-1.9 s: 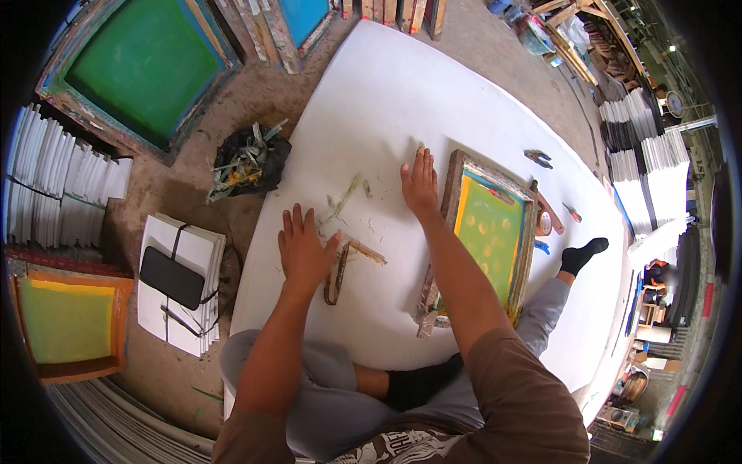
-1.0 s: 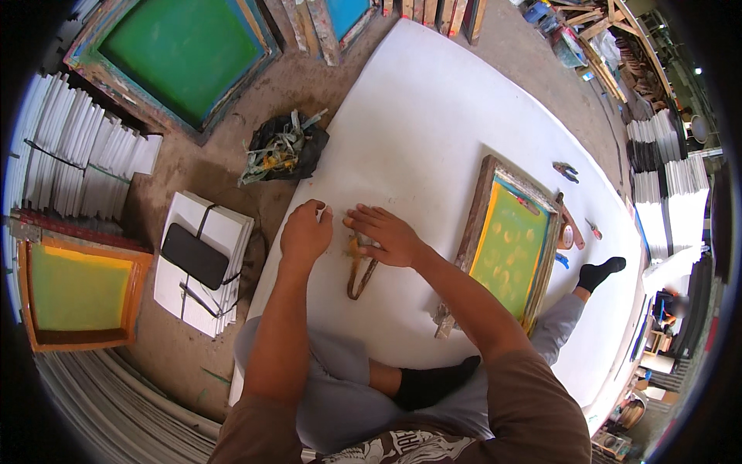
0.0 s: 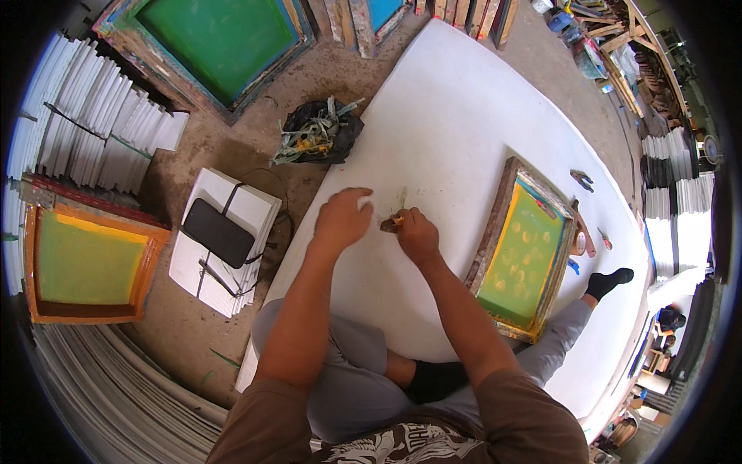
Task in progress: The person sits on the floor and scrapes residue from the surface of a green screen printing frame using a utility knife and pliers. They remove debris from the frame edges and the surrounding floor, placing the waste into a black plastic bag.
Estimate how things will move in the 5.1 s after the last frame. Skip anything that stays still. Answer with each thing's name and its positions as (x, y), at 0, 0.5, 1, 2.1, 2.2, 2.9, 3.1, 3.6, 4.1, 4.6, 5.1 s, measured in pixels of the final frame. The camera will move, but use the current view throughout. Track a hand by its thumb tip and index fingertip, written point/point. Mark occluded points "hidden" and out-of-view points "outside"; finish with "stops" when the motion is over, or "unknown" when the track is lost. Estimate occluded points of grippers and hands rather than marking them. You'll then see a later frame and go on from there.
black plastic bag of scraps: (321, 132) (321, 132) (317, 138) (302, 146) (300, 147) (314, 144) (318, 143) (315, 146) (314, 150) (301, 152) (300, 157)
bunch of brown tape strips: (395, 222) (420, 168) (309, 114) (301, 150) (299, 148) hidden hidden hidden hidden hidden hidden
left hand: (368, 203)/(368, 194) (343, 177)/(315, 151) (341, 164)/(319, 160) (303, 170)/(290, 175) (303, 170)/(289, 175) (289, 175)/(284, 177) (299, 167)/(300, 174) (305, 167)/(314, 178) (297, 165)/(301, 176) (290, 168)/(294, 176) (286, 173)/(282, 180)
right hand: (399, 225)/(399, 216) (414, 158)/(415, 165) (308, 121)/(314, 113) (314, 135)/(309, 124) (314, 137)/(310, 124) (311, 166)/(317, 165) (319, 157)/(316, 154) (321, 170)/(315, 161) (323, 152)/(327, 151) (309, 155)/(306, 144) (296, 127)/(301, 134)

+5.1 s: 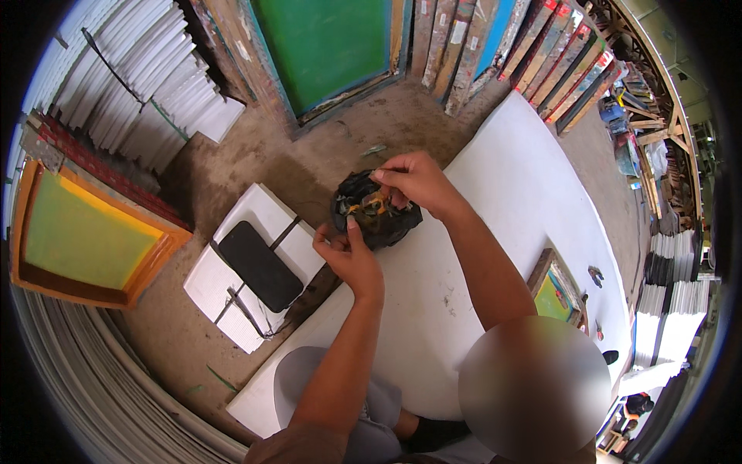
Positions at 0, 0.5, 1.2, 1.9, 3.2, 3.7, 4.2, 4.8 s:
small pale green tape scrap: (374, 150) (374, 150) (375, 147) (363, 133) hidden hidden hidden hidden
left hand: (351, 219)/(340, 222) (375, 215)/(369, 206) (370, 222)/(364, 218) (365, 223)/(357, 223) (335, 204)/(331, 209) (338, 203)/(336, 209) stops
right hand: (378, 175)/(378, 182) (390, 169)/(376, 176) (377, 150)/(378, 143) (364, 144)/(366, 135) (356, 325)/(363, 295) (447, 278)/(470, 259) (449, 289)/(470, 269) (427, 293)/(454, 273)

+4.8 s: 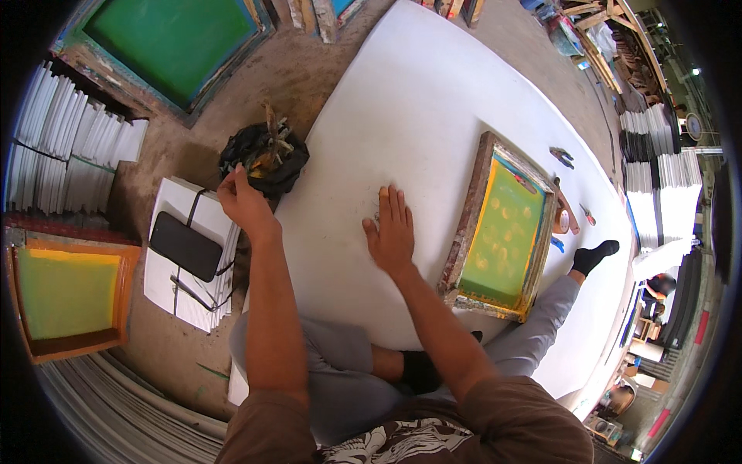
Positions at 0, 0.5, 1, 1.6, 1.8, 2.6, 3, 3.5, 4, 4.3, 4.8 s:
small pile of debris crumbs: (376, 217) (378, 204) (379, 209) (381, 214) (381, 215) (381, 215) (378, 215) (378, 211) (380, 210) (380, 212) (390, 198)
left hand: (237, 165)/(240, 173) (242, 164)/(244, 172) (244, 162)/(244, 169) (243, 163)/(242, 170) (242, 164)/(244, 170) (242, 164)/(244, 173) (243, 164)/(245, 173) (246, 164)/(246, 171) (246, 164)/(246, 172) (245, 166)/(245, 174) (262, 180)/(252, 196)
right hand: (361, 220)/(384, 191) (343, 239)/(350, 207) (359, 225)/(372, 195) (366, 232)/(386, 204) (380, 242)/(407, 218) (372, 234)/(392, 213) (375, 227)/(388, 208) (373, 217)/(380, 200) (378, 216)/(385, 209) (381, 213)/(386, 209) (384, 196)/(388, 196)

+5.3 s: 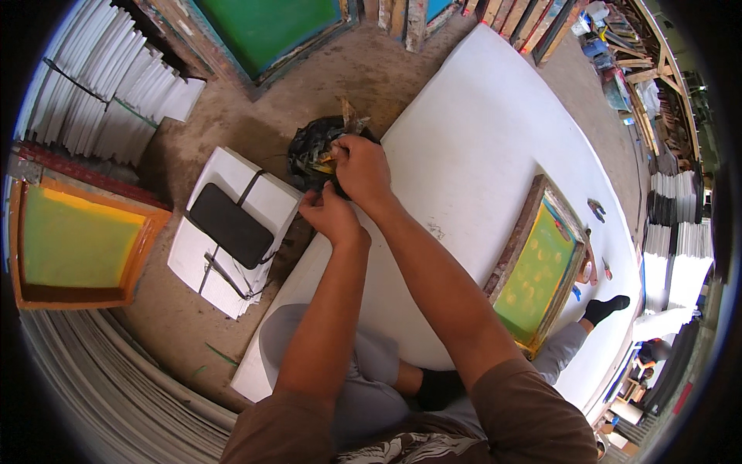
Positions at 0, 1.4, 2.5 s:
small pile of debris crumbs: (337, 147) (431, 229) (444, 199)
right hand: (335, 148)/(340, 145) (426, 243)/(437, 228) (434, 199)/(438, 200)

